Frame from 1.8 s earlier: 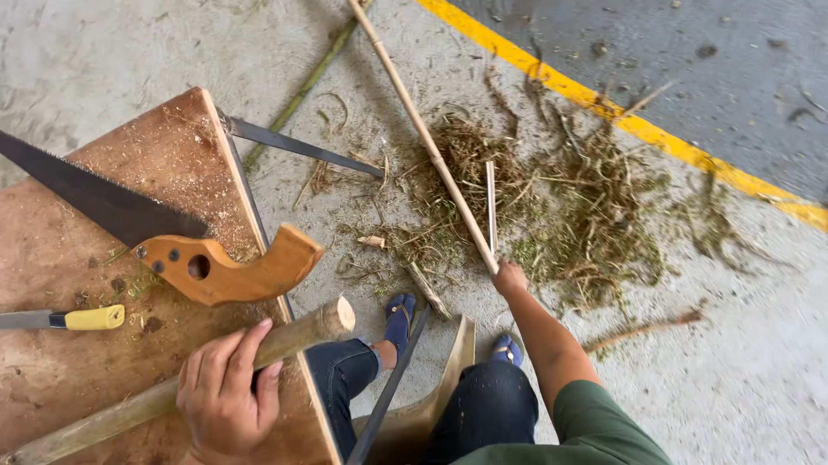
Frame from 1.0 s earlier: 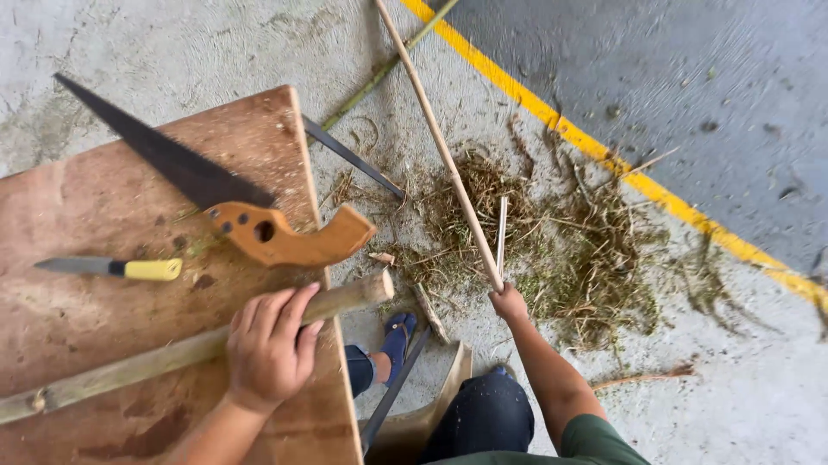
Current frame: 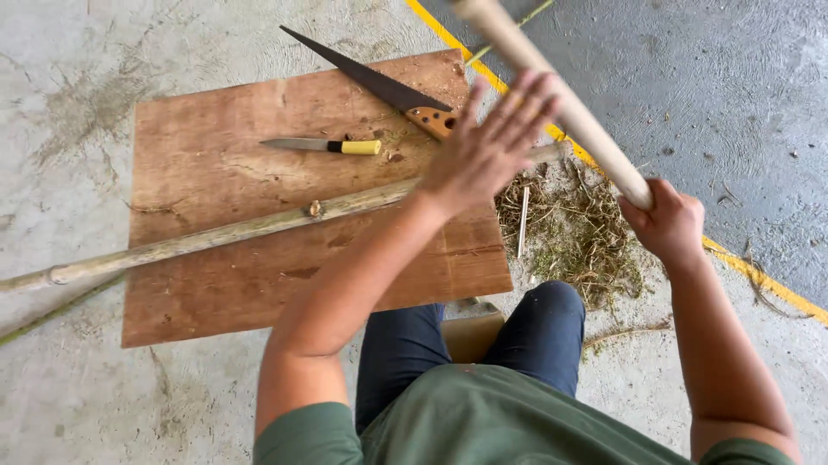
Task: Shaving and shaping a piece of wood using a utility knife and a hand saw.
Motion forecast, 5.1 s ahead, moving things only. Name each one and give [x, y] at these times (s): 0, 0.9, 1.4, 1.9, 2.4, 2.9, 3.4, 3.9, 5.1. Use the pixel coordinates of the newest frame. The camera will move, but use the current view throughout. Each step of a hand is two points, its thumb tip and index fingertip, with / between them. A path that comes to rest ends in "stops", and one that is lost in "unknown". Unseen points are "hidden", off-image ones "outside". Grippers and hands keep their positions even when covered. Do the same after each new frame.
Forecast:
smooth tan bamboo stick: [563, 106] [283, 266] [425, 276] [445, 276] [428, 281] [421, 280] [443, 261] [454, 262] [456, 261]
yellow-handled knife: [326, 146] [456, 169] [792, 253] [781, 262] [761, 237] [806, 262] [755, 260] [739, 264] [712, 274]
left hand: [543, 152]/[548, 101] [335, 234]/[305, 242] [486, 242]/[463, 265] [512, 251]/[483, 266] [501, 257]/[469, 259] [515, 268]/[477, 272] [535, 258]/[530, 238] [550, 258]/[539, 244] [546, 252]/[535, 240]
right hand: [623, 196]/[641, 189] [460, 174]/[462, 162] [677, 230]/[671, 226] [655, 244]/[652, 248] [653, 221]/[649, 227] [695, 261]/[692, 278] [654, 267]/[659, 271] [697, 248]/[699, 260] [617, 283]/[627, 287]

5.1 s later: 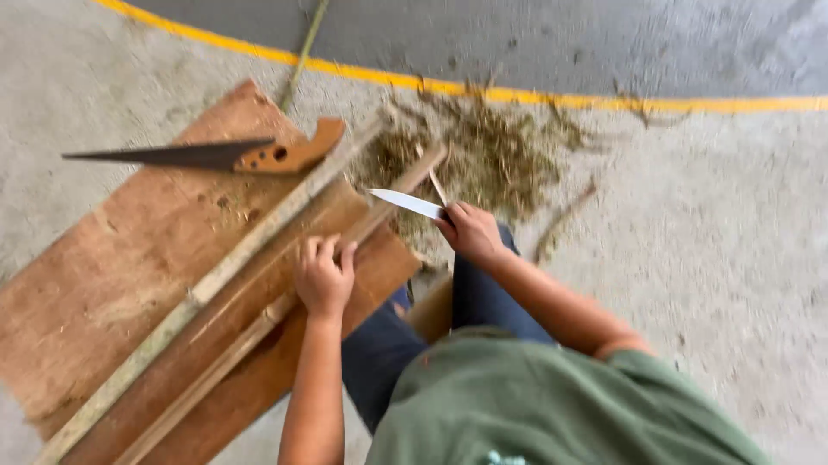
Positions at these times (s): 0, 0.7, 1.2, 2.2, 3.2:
yellow-handled knife: [427, 209] [459, 164] [419, 203] [483, 183] [462, 140]
right hand: [436, 219]/[448, 216] [475, 173]/[477, 183] [433, 216]/[447, 215] [488, 195]/[501, 201] [475, 151]/[472, 171]

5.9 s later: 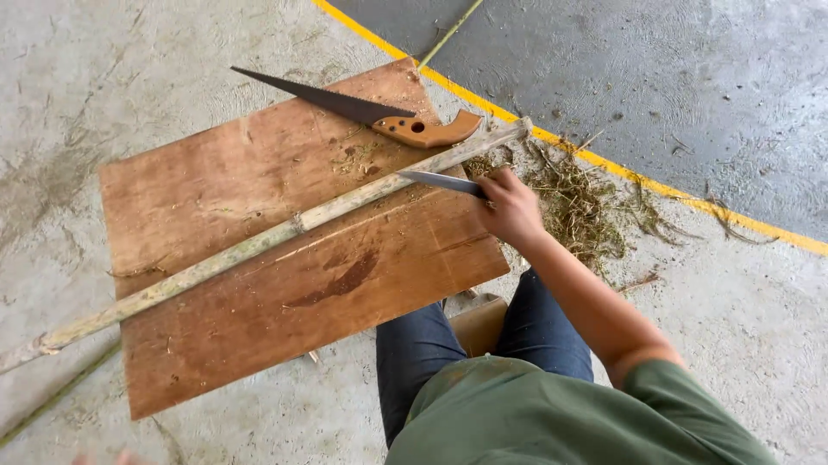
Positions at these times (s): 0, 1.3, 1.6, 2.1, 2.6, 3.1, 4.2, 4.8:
long greenish bamboo pole: [265, 240] [318, 260] [334, 246] [335, 226] [335, 233] [372, 248] [379, 244] [378, 245]
yellow-handled knife: [459, 185] [347, 158] [426, 116] [582, 166] [605, 144] [614, 155] [615, 140] [538, 163]
hand saw with wooden handle: [360, 111] [278, 180] [297, 180] stops
left hand: [134, 414]/[99, 415] [425, 233]/[410, 212] [451, 204]/[432, 190] [450, 196]/[433, 174] [448, 202]/[434, 177] [481, 222]/[462, 190] [470, 207]/[459, 191] [468, 204]/[456, 189]
right hand: [478, 198]/[477, 179] [371, 173]/[369, 157] [443, 138]/[443, 125] [584, 194]/[581, 199] [599, 166]/[595, 185] [607, 176]/[601, 195] [613, 163]/[608, 178] [549, 186]/[555, 198]

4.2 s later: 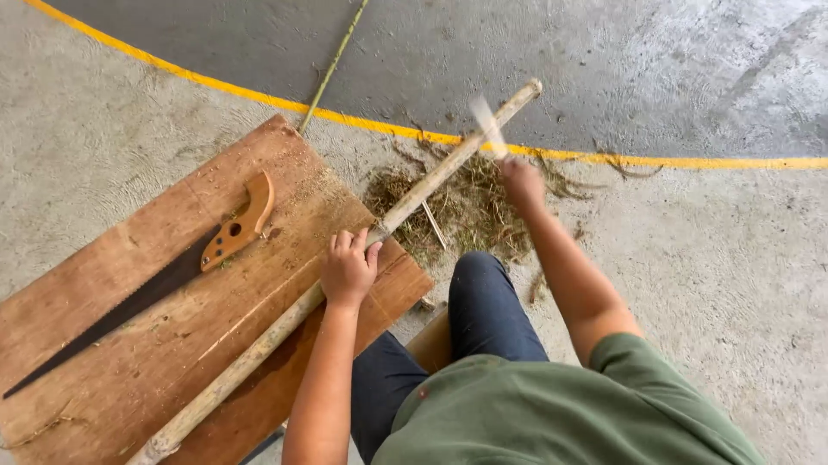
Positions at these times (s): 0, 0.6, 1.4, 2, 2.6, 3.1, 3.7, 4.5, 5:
long greenish bamboo pole: [310, 300] [306, 301] [299, 294] [302, 295] [301, 293] [301, 294] [285, 291] [283, 278] [282, 277]
yellow-handled knife: [495, 142] [436, 179] [437, 180] [468, 150] [438, 170] [405, 216] [418, 171] [417, 186] [506, 120]
left hand: [378, 242]/[364, 229] [376, 240]/[361, 228] [375, 235]/[359, 222] [373, 236]/[357, 224] [369, 231]/[353, 225] [370, 236]/[354, 225] [354, 231]/[337, 222] stops
right hand: [501, 162]/[502, 177] [452, 199]/[462, 207] [457, 199]/[464, 201] [479, 165]/[482, 178] [453, 188]/[458, 194] [435, 207]/[442, 211] [441, 188]/[446, 189] [435, 197]/[443, 204] [499, 136]/[495, 150]

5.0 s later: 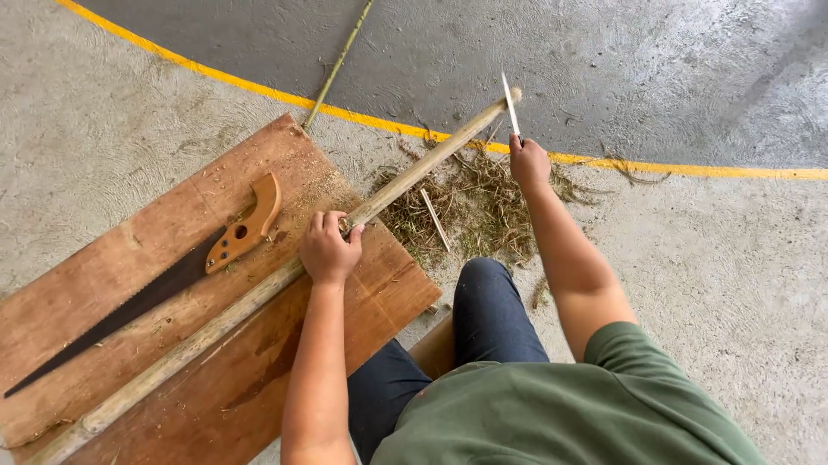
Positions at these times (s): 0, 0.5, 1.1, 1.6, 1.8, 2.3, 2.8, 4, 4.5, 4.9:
long greenish bamboo pole: [285, 275] [284, 275] [286, 277] [281, 280] [283, 279] [284, 274] [283, 277] [265, 299] [279, 301] [277, 299]
yellow-handled knife: [514, 121] [471, 135] [404, 201] [449, 153] [473, 136] [434, 184] [455, 149] [506, 122] [504, 143] [425, 213]
left hand: [360, 225]/[341, 218] [362, 221]/[341, 218] [366, 226]/[346, 218] [366, 227]/[345, 219] [364, 227]/[343, 220] [361, 225]/[339, 220] [361, 225]/[341, 219] [373, 229]/[348, 204] [387, 221]/[373, 207] [390, 222]/[370, 205]
right hand: [505, 137]/[502, 151] [482, 156]/[485, 164] [426, 215]/[431, 215] [478, 180]/[476, 167] [490, 168]/[495, 161] [448, 197]/[460, 203] [478, 163]/[479, 179] [506, 145]/[503, 160] [501, 166]/[503, 182] [449, 213]/[453, 216]

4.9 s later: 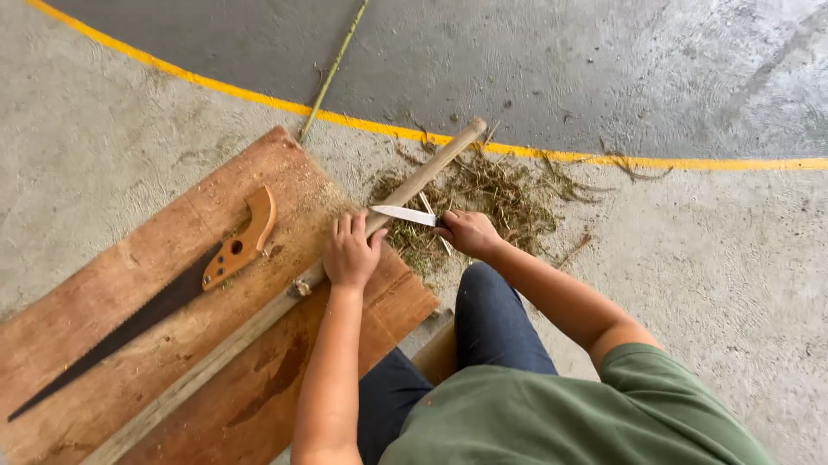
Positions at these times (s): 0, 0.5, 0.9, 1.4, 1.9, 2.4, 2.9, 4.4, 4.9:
yellow-handled knife: [422, 218] [510, 143] [485, 130] [400, 216] [418, 214] [416, 211] [488, 133] [428, 193] [451, 166]
left hand: [384, 230]/[364, 214] [382, 224]/[362, 214] [381, 222]/[361, 215] [384, 221]/[361, 216] [390, 213]/[377, 211] stops
right hand: [445, 218]/[450, 220] [500, 159]/[497, 169] [496, 154]/[490, 161] [455, 178]/[456, 182] [431, 226]/[447, 230] [443, 210]/[449, 218] [482, 157]/[483, 168] [448, 200]/[462, 207] [467, 192]/[473, 187]

